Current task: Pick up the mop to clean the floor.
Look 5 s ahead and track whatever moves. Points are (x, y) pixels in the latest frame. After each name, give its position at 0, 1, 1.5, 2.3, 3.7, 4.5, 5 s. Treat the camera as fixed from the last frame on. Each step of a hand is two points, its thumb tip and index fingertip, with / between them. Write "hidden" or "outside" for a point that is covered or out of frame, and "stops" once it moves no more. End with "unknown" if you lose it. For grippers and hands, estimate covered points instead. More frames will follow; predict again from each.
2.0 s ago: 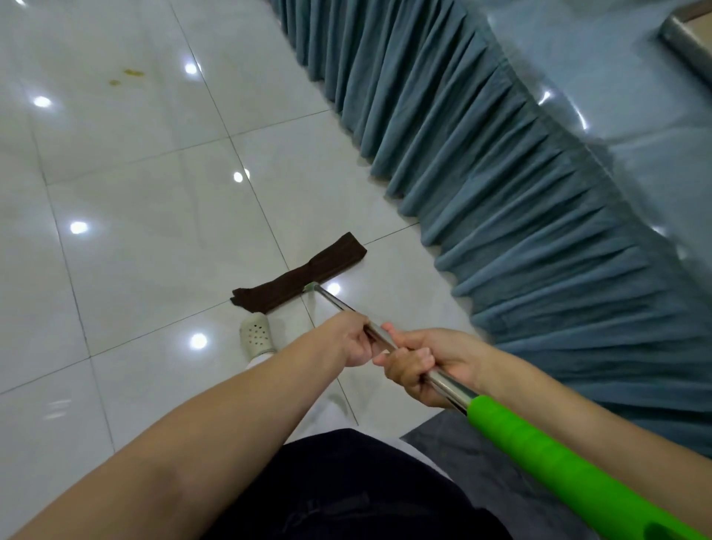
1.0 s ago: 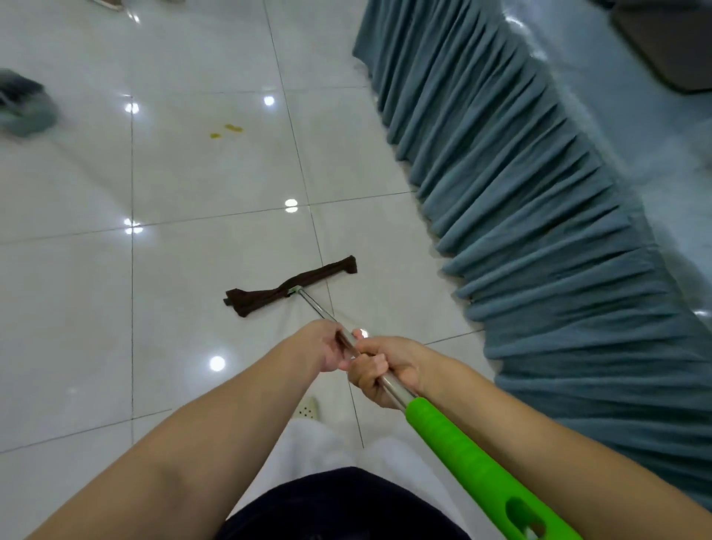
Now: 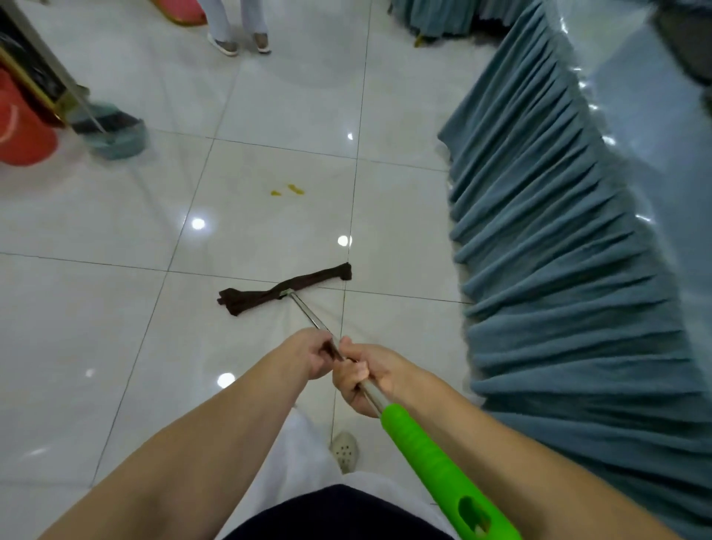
flat mop with green grip and brown cloth: (325, 332) (268, 141) (272, 113) (318, 68) (247, 4) (218, 16) outside
left hand: (334, 344)/(345, 344) (289, 172)/(296, 170) (287, 140)/(293, 136) (318, 88)/(324, 91) (260, 27)/(262, 22) (225, 41)/(231, 33) (312, 17)/(314, 6)
right hand: (330, 348)/(345, 344) (275, 145)/(272, 141) (281, 119)/(278, 110) (330, 60)/(333, 47) outside (241, 5)/(239, 3) outside

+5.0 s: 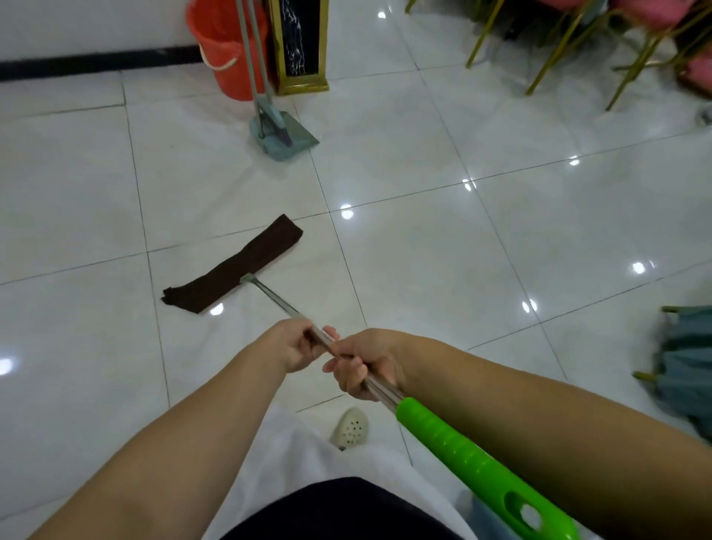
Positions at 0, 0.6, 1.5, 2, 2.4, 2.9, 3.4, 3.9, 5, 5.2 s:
flat mop with green grip and brown cloth: (306, 324) (374, 372) (441, 424) (425, 401) (358, 323) (250, 195) (195, 109) (149, 6) outside outside
left hand: (316, 331)/(325, 332) (388, 371)/(397, 375) (460, 422)/(477, 424) (435, 402)/(449, 410) (364, 327)/(382, 333) (269, 210)/(283, 208) (220, 129)/(230, 124) (177, 37)/(182, 27) outside outside
right hand: (334, 358)/(331, 355) (418, 420)/(422, 435) (517, 484)/(533, 511) (484, 465)/(487, 484) (395, 365)/(396, 377) (283, 211)/(281, 219) (226, 114)/(226, 108) outside outside outside

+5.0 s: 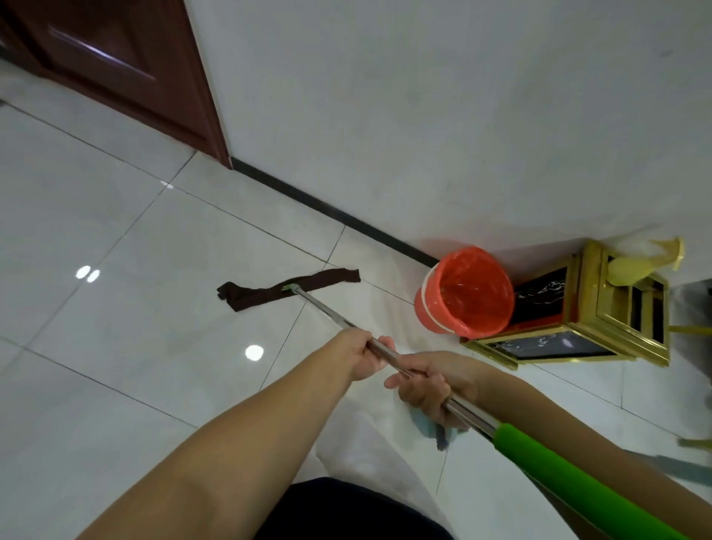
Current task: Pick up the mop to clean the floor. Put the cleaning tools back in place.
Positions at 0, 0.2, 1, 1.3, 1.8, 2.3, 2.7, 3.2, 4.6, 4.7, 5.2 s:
flat mop with green grip and brown cloth: (353, 328) (349, 286) (331, 164) (284, 91) outside outside outside outside (327, 121) stops
left hand: (371, 335)/(380, 338) (366, 299)/(375, 300) (333, 163)/(343, 164) (284, 94)/(284, 85) (246, 30)/(247, 29) outside outside outside outside outside (244, 73)/(244, 66)
right hand: (388, 363)/(397, 386) (385, 320)/(389, 332) unknown

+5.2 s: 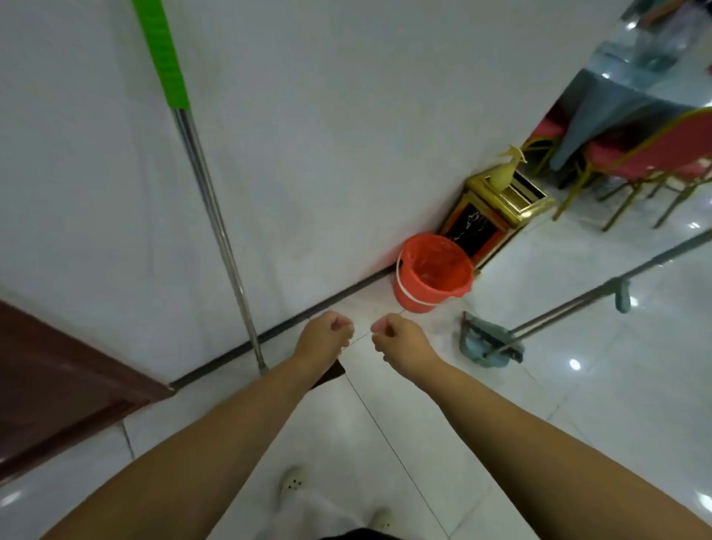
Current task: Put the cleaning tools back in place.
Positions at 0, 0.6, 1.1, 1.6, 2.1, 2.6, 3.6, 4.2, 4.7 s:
teal broom and dustpan set: (573, 306) (573, 306) (573, 306) (573, 306) (573, 306) (573, 306) (590, 311) (518, 281) (460, 250)
left hand: (349, 331)/(354, 329) (580, 516)/(584, 514) outside (660, 386)/(665, 384) (657, 321)/(658, 319) (696, 260)/(680, 248) (703, 252)/(703, 242) (597, 219)/(593, 217) (510, 193)/(499, 191)
right hand: (376, 335)/(371, 333) (609, 532)/(591, 519) outside (700, 420)/(685, 413) (686, 345)/(675, 342) (646, 312)/(638, 308) (658, 310)/(649, 305) (564, 274)/(554, 269) (495, 236)/(485, 235)

